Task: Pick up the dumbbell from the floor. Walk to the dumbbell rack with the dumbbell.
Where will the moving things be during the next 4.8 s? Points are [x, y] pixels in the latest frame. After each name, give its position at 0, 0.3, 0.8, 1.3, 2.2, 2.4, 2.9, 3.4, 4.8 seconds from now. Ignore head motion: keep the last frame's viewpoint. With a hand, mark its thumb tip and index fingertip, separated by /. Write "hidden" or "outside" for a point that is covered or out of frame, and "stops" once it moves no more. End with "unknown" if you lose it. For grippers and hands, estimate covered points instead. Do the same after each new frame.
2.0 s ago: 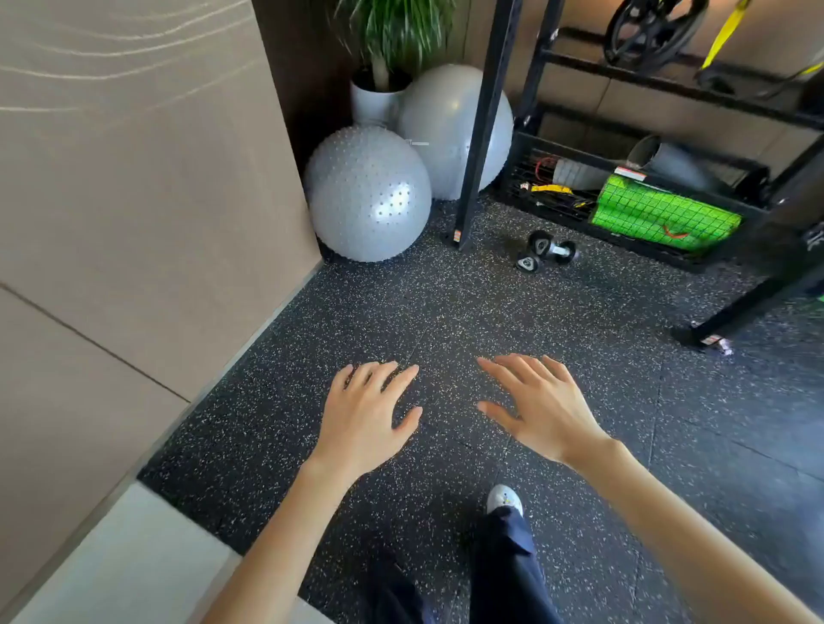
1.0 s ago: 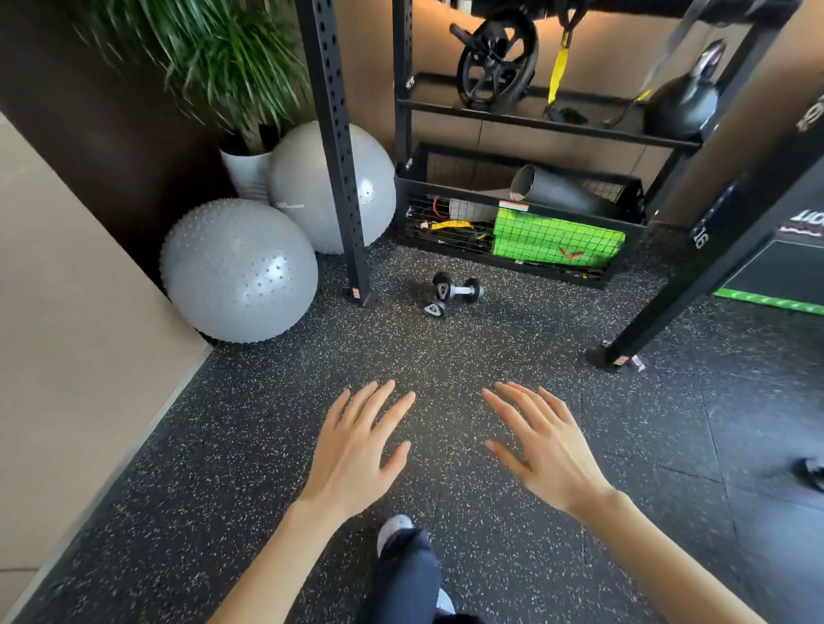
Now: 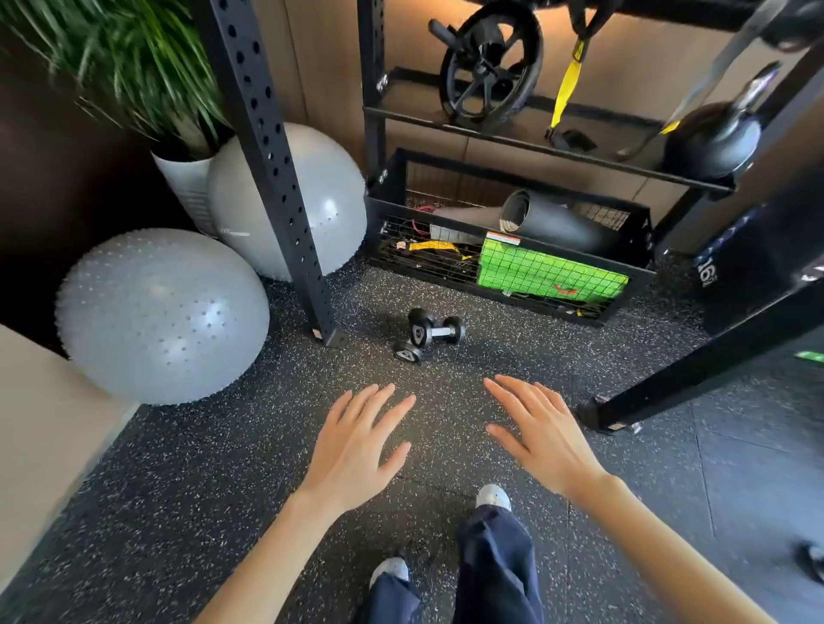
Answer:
black dumbbell with chrome handle: [439, 332] [439, 332] [439, 332] [439, 332] [436, 330] [436, 331] [449, 336] [487, 317] [667, 509]
left hand: [405, 440]/[408, 400] [455, 373]/[447, 343] [474, 314]/[454, 297] [444, 289]/[430, 279] [423, 346]/[415, 339] [423, 350]/[417, 339] [421, 350]/[412, 344] [442, 330]/[429, 321] [602, 380]/[618, 375]
right hand: [489, 418]/[489, 380] [523, 348]/[515, 324] [528, 279]/[514, 268] [492, 252]/[480, 248] [439, 330]/[436, 321] [433, 335]/[427, 326] [439, 339]/[437, 333] [471, 314]/[473, 313] [645, 451]/[660, 473]

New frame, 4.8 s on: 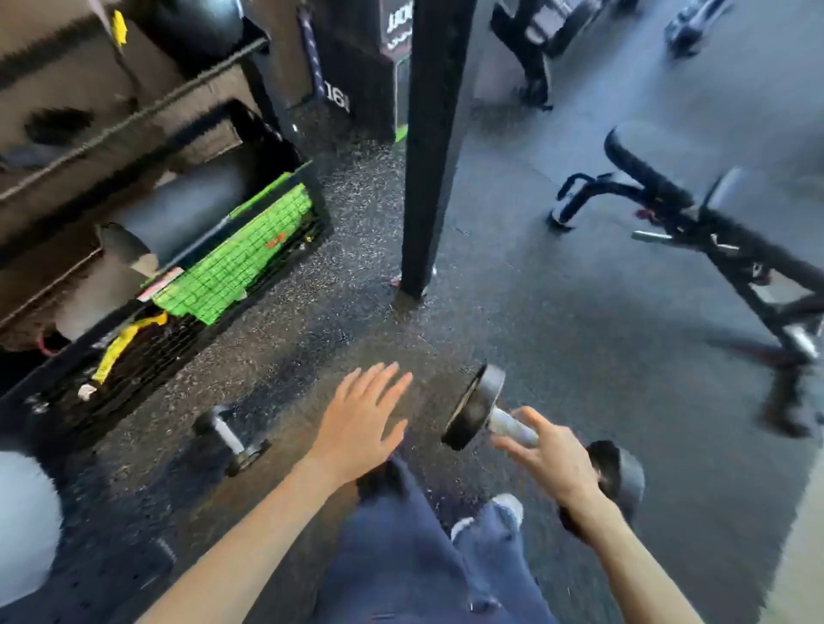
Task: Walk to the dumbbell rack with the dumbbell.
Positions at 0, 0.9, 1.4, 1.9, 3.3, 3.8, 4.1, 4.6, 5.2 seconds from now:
black dumbbell with chrome handle: [541, 444] outside outside outside outside outside outside outside outside
left hand: [401, 421]/[402, 382] [792, 474]/[798, 437] outside outside outside outside outside outside outside
right hand: [490, 436]/[509, 422] outside outside outside outside outside outside outside outside

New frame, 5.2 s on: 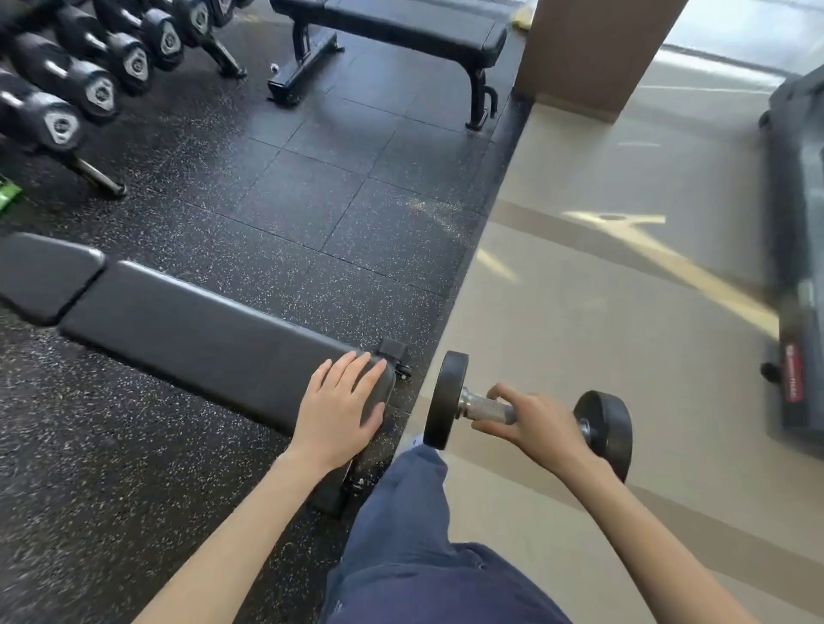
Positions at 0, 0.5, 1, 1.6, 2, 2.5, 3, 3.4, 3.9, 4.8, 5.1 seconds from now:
black dumbbell with chrome handle: [525, 418] [553, 281] [616, 149] [598, 94] [583, 27] outside outside outside outside outside outside
left hand: [377, 404]/[374, 372] [429, 290]/[421, 270] [511, 179]/[495, 166] [512, 107]/[498, 102] [507, 32]/[497, 27] outside outside outside outside outside outside
right hand: [471, 421]/[487, 402] [510, 283]/[520, 274] [579, 154]/[581, 149] [569, 101]/[569, 101] [555, 29]/[558, 32] outside/[564, 0] outside outside outside outside outside

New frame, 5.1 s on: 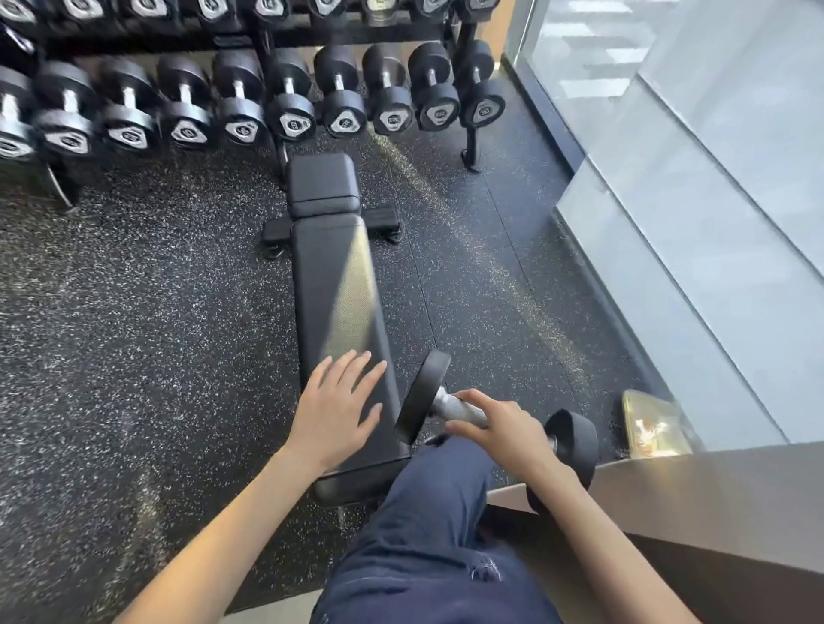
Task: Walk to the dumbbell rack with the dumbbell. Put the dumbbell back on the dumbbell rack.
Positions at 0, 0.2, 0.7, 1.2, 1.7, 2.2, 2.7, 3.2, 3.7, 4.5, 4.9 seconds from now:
black dumbbell with chrome handle: [493, 426] [503, 409] [530, 293] [553, 213] [599, 104] [586, 62] [574, 2] outside outside outside outside
left hand: [375, 405]/[375, 371] [400, 374]/[399, 344] [447, 230]/[448, 217] [473, 171]/[472, 164] [529, 75]/[522, 71] [525, 33]/[519, 33] outside outside outside outside outside
right hand: [447, 420]/[454, 393] [459, 395]/[465, 374] [500, 256]/[506, 250] [526, 178]/[530, 179] [580, 72]/[579, 72] [566, 35]/[564, 40] outside outside outside outside outside

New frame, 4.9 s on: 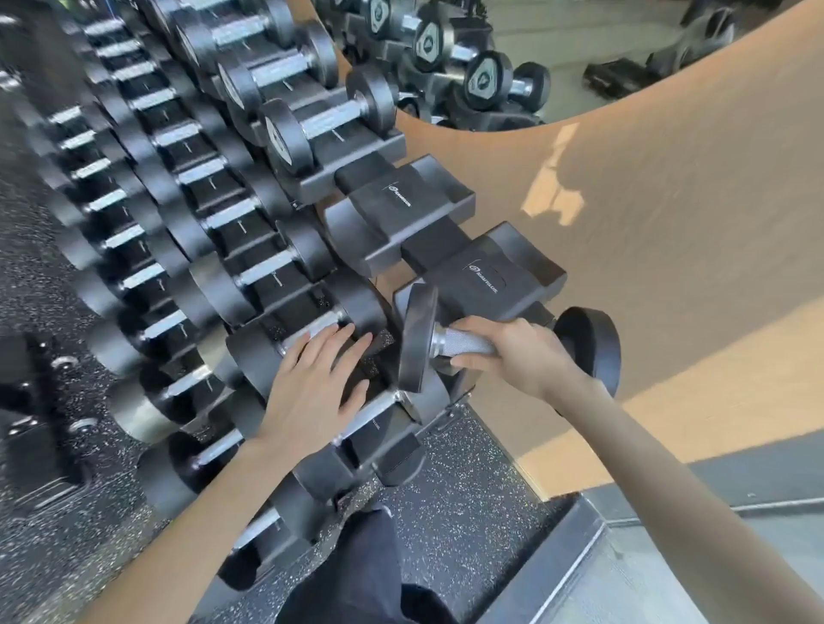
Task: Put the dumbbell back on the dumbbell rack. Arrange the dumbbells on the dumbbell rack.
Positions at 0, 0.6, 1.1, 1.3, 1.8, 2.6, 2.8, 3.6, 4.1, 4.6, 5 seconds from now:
black dumbbell with chrome handle: [505, 347] [441, 216] [403, 195] [406, 192] [391, 190] [391, 190] [391, 190] [391, 190] hidden hidden hidden
left hand: [363, 377]/[357, 342] [345, 266]/[332, 244] [330, 270]/[315, 255] [328, 278]/[313, 264] [322, 269]/[305, 249] [317, 497]/[277, 469] [318, 551]/[273, 520] outside outside outside outside
right hand: [450, 357]/[450, 323] [403, 222]/[394, 202] [372, 201]/[364, 198] [374, 196]/[364, 193] [385, 216]/[377, 183] [379, 450]/[350, 402] [371, 485]/[345, 442] outside/[100, 568] outside outside outside

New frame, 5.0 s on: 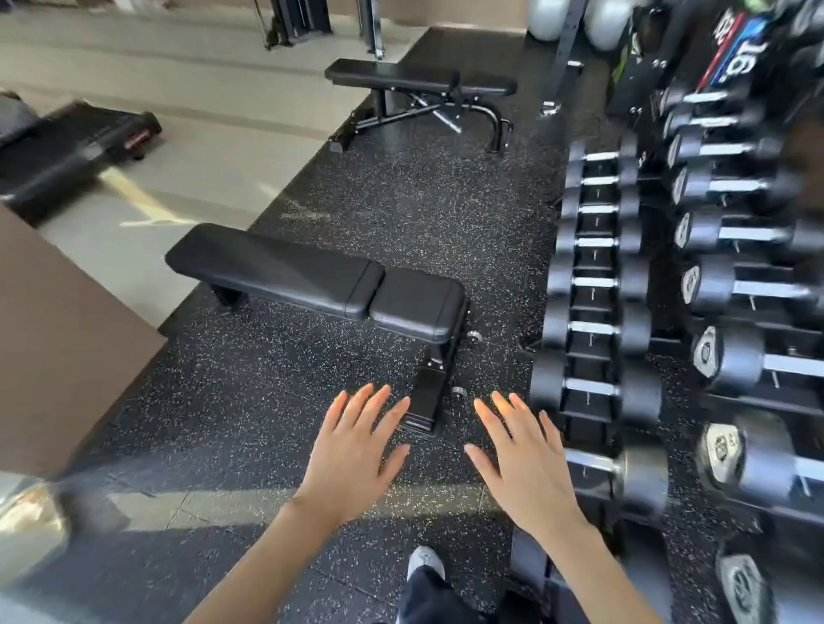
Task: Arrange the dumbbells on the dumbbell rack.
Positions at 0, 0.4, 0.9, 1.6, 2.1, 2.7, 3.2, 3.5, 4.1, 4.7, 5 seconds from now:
left hand: [405, 435]/[395, 411] [436, 360]/[433, 340] [434, 266]/[437, 256] [495, 172]/[490, 169] [530, 139]/[523, 136] [526, 107]/[516, 111] [534, 58]/[529, 58] [540, 50]/[535, 50] [548, 31]/[542, 32] [557, 12]/[553, 11] [552, 6]/[548, 8]
right hand: [474, 430]/[484, 422] [494, 362]/[503, 365] [488, 254]/[501, 259] [545, 175]/[551, 175] [574, 133]/[575, 132] [572, 94]/[572, 94] [571, 53]/[572, 53] [572, 48]/[573, 48] [576, 30]/[576, 35] [581, 7]/[581, 10] [577, 6]/[577, 11]

